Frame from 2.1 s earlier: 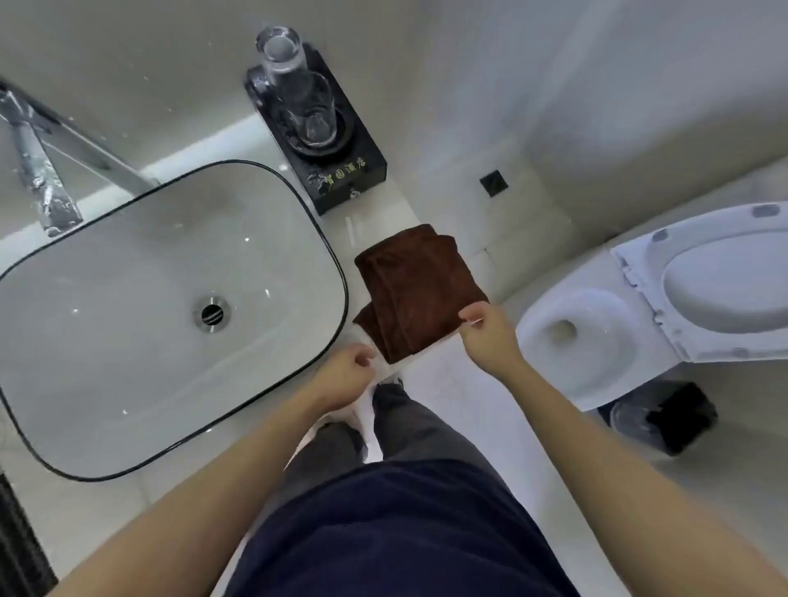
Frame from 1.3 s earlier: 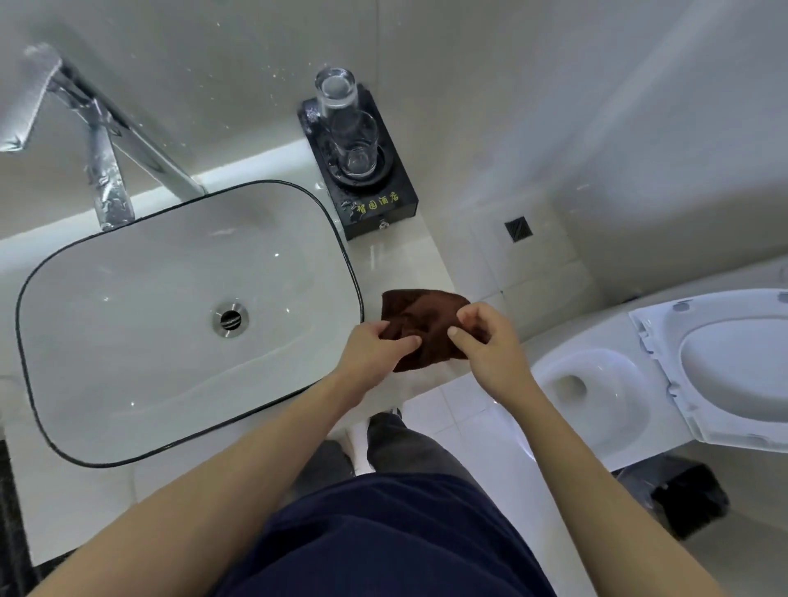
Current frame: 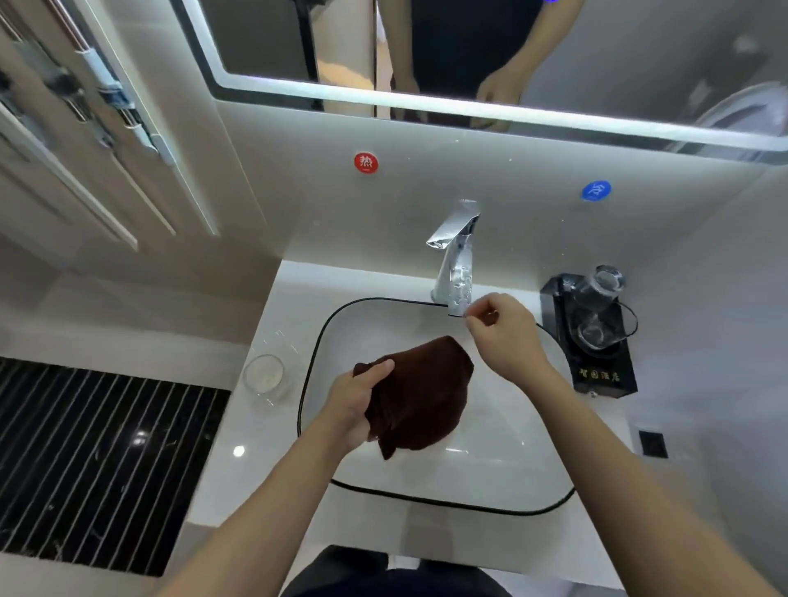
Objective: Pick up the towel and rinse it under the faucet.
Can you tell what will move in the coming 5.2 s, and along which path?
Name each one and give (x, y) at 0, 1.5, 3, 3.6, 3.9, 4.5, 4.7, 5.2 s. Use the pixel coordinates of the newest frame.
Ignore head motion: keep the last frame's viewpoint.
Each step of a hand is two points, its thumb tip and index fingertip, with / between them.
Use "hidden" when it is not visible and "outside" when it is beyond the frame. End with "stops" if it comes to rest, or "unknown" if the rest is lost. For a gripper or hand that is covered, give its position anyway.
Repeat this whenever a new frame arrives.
brown towel: (419, 394) (445, 371) (443, 343) (455, 340) (468, 362) (488, 350) (500, 374) (456, 370)
left hand: (396, 365)/(397, 374) (445, 319)/(467, 318) (403, 298)/(403, 311) (409, 333)/(415, 319) (422, 374)/(419, 382) (425, 320)/(463, 327) (427, 312)/(462, 319) (456, 314)/(479, 345)
right hand: (472, 318)/(467, 318) (481, 237)/(485, 210) (439, 366)/(461, 313) (470, 329)/(461, 322) (482, 339)/(473, 335) (486, 355)/(487, 318) (523, 421)/(515, 366) (472, 340)/(467, 343)

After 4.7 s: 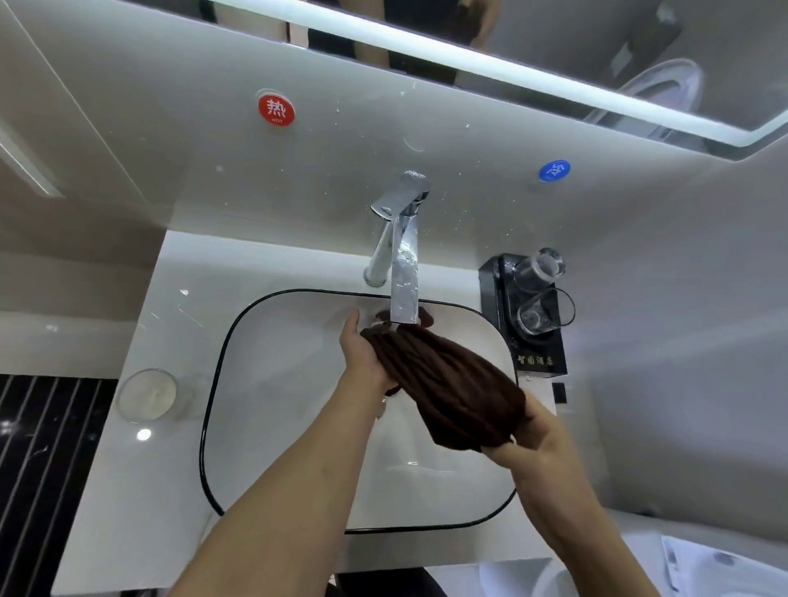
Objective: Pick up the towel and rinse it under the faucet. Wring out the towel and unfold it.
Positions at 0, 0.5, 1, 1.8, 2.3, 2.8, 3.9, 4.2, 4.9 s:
brown towel: (449, 388) (398, 381) (394, 362) (372, 350) (400, 352) (370, 353) (346, 394) (373, 368) (488, 378)
left hand: (362, 308)/(402, 313) (398, 314)/(423, 348) (396, 322)/(408, 327) (370, 315)/(392, 329) (395, 316)/(395, 329) (352, 315)/(371, 327) (397, 339)/(380, 369) (385, 325)/(395, 345) (450, 393)/(462, 330)
right hand: (478, 451)/(472, 391) (417, 347)/(410, 347) (426, 344)/(406, 378) (388, 314)/(390, 330) (437, 303)/(430, 306) (376, 230)/(411, 242) (323, 408)/(322, 376) (372, 394)/(389, 336) (547, 315)/(546, 316)

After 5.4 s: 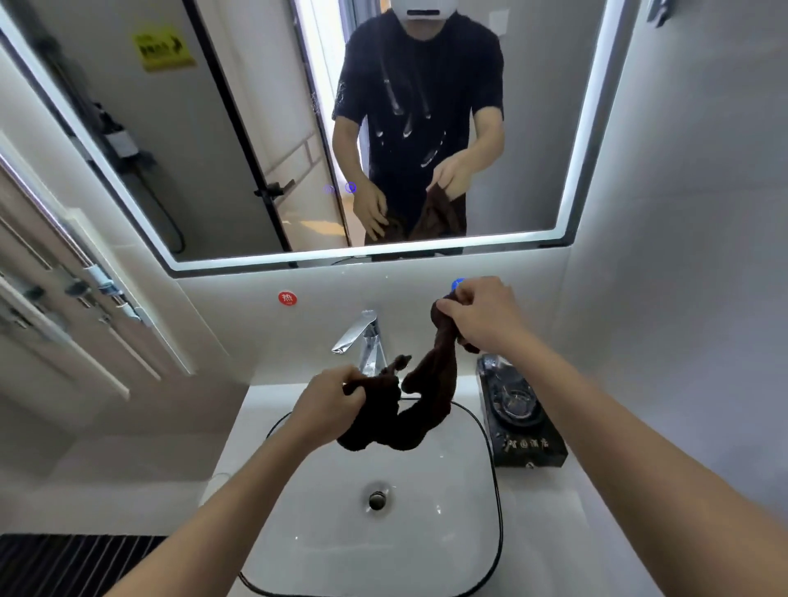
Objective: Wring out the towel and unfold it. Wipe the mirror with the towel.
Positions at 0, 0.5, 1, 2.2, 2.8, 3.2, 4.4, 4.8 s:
brown towel: (412, 404) (401, 346) (336, 263) (356, 282) (404, 168) outside outside outside
left hand: (357, 392)/(367, 394) (337, 338)/(338, 332) (358, 292)/(376, 300) (316, 101)/(298, 125) (360, 3)/(364, 57) outside outside outside
right hand: (442, 301)/(464, 317) (388, 178)/(410, 199) (305, 87)/(296, 104) (408, 232)/(471, 137) outside outside outside outside

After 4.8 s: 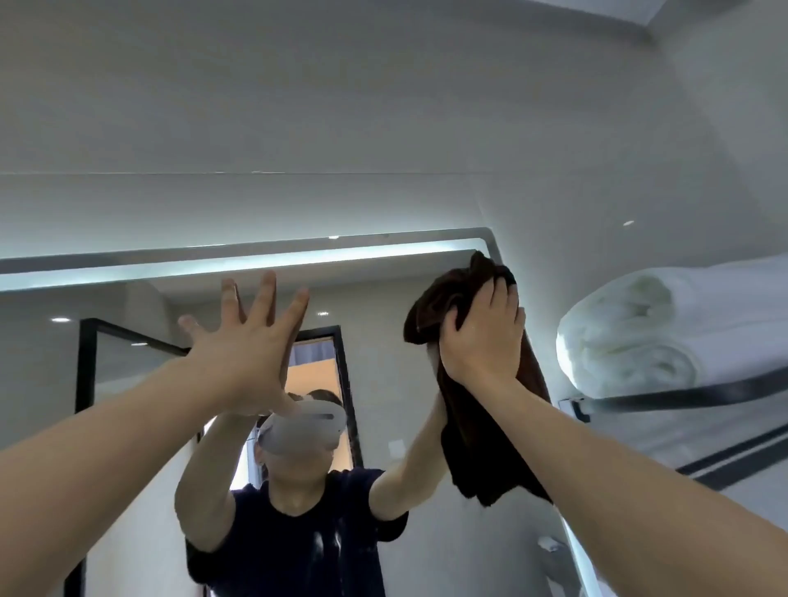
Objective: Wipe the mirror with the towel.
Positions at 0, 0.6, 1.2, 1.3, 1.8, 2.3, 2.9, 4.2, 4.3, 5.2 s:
brown towel: (477, 382) (454, 360) (324, 549) (356, 549) (268, 366) (239, 471) (99, 483) (2, 520) (9, 458) outside
left hand: (308, 416)/(305, 287) (307, 414)/(303, 287) (142, 448)/(159, 284) (108, 457)/(124, 287) (98, 452)/(107, 296) outside outside outside outside outside
right hand: (454, 307)/(488, 281) (421, 285)/(443, 250) (290, 595)/(235, 549) (349, 591)/(284, 555) (210, 304)/(229, 255) (208, 496)/(154, 446) outside/(5, 388) outside outside outside/(102, 575)

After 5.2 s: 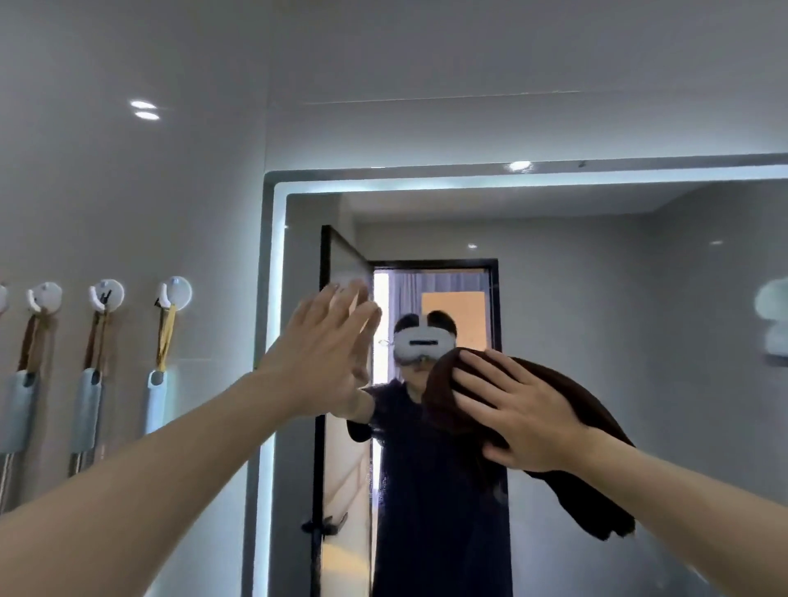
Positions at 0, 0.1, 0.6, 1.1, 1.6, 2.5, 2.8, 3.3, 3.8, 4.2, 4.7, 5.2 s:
brown towel: (529, 431) (586, 452) (776, 562) (511, 552) (650, 503) outside outside outside outside outside outside outside
left hand: (363, 374)/(369, 305) (413, 368)/(429, 306) (533, 380)/(556, 337) (530, 379)/(555, 334) (537, 381)/(556, 334) (713, 447)/(749, 398) (718, 447)/(750, 398) (715, 448)/(747, 397) (709, 454)/(746, 406) (485, 473)/(515, 421) (460, 466)/(488, 418) (418, 461)/(422, 395)
right hand: (483, 441)/(451, 389) (542, 450)/(519, 394) (761, 499)/(785, 460) (450, 567)/(421, 531) (598, 513)/(570, 454) outside outside outside outside outside outside/(508, 556) outside/(295, 590)

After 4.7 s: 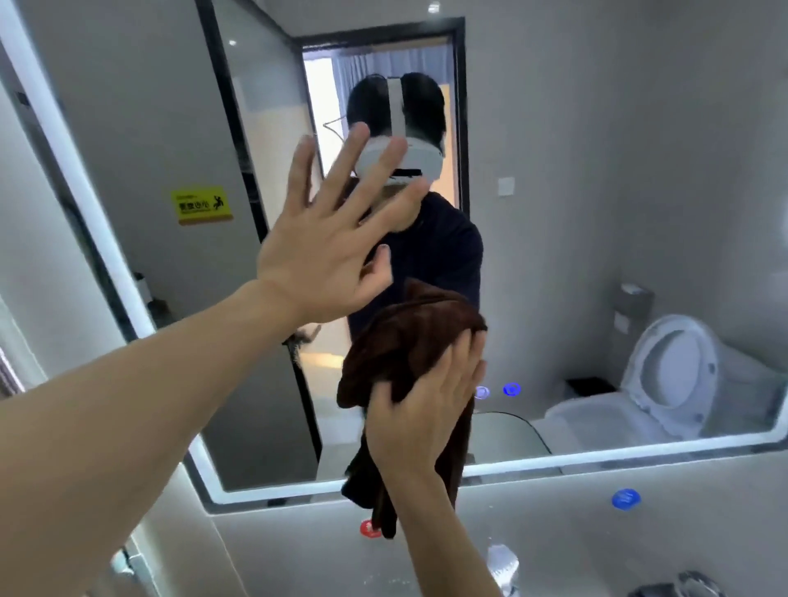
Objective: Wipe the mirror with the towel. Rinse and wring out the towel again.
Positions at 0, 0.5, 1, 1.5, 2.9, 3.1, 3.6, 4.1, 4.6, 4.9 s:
brown towel: (406, 382) (292, 434) (266, 478) (260, 87) (740, 540) outside outside outside outside outside
left hand: (380, 238)/(414, 167) (318, 235)/(308, 139) (230, 245)/(211, 152) (37, 185)/(2, 56) (642, 397)/(619, 285) (735, 556)/(687, 402) (666, 566)/outside outside outside outside
right hand: (392, 377)/(443, 326) (229, 444)/(216, 389) (232, 501)/(193, 465) (189, 24)/outside (739, 430)/(681, 391) (738, 479)/(708, 459) (735, 581)/(717, 585) outside outside outside

